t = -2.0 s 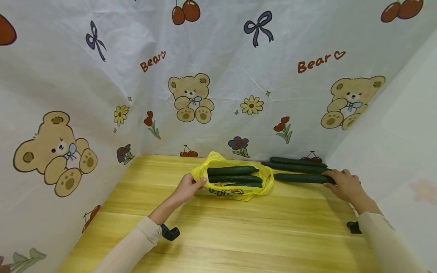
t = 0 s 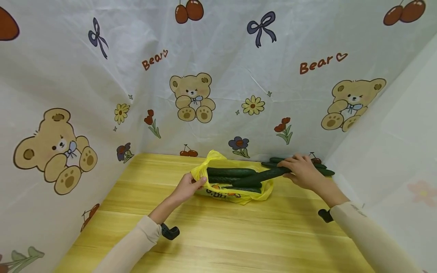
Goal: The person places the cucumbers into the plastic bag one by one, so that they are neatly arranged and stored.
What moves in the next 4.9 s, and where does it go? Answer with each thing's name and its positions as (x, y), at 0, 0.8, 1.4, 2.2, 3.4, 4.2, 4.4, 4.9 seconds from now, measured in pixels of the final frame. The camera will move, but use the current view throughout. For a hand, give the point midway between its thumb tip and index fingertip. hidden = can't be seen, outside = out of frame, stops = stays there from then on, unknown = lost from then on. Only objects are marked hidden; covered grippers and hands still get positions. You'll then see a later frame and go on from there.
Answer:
dark green cucumber: (262, 177) (233, 181) stops
long dark green cucumber: (298, 168) (298, 168) (298, 168) (298, 168) (298, 170) (303, 174) (305, 173) (310, 170)
right hand: (283, 172) (240, 172) (235, 174) (267, 171) (310, 174) (314, 177) (317, 176) (319, 172)

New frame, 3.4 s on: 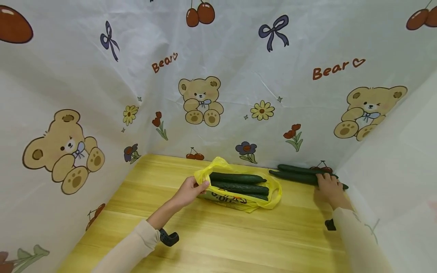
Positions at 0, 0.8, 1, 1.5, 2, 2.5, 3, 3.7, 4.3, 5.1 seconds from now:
long dark green cucumber: (307, 178) (313, 183) (315, 182) (320, 179) (309, 178) (281, 177) (257, 177) (238, 175) (240, 179) (240, 179)
right hand: (321, 182) (325, 187) (327, 185) (331, 182) (320, 181) (296, 178) (265, 176) (237, 173) (245, 170) (289, 162)

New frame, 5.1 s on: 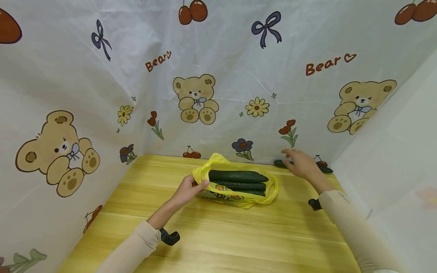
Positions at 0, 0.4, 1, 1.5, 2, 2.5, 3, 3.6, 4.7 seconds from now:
dark green cucumber: (303, 167) (301, 165) (304, 173) (305, 177) (305, 174) (268, 176) (241, 177) (229, 177) (241, 176)
right hand: (285, 157) (304, 164) (309, 173) (311, 178) (308, 175) (286, 177) (257, 177) (228, 179) (273, 179)

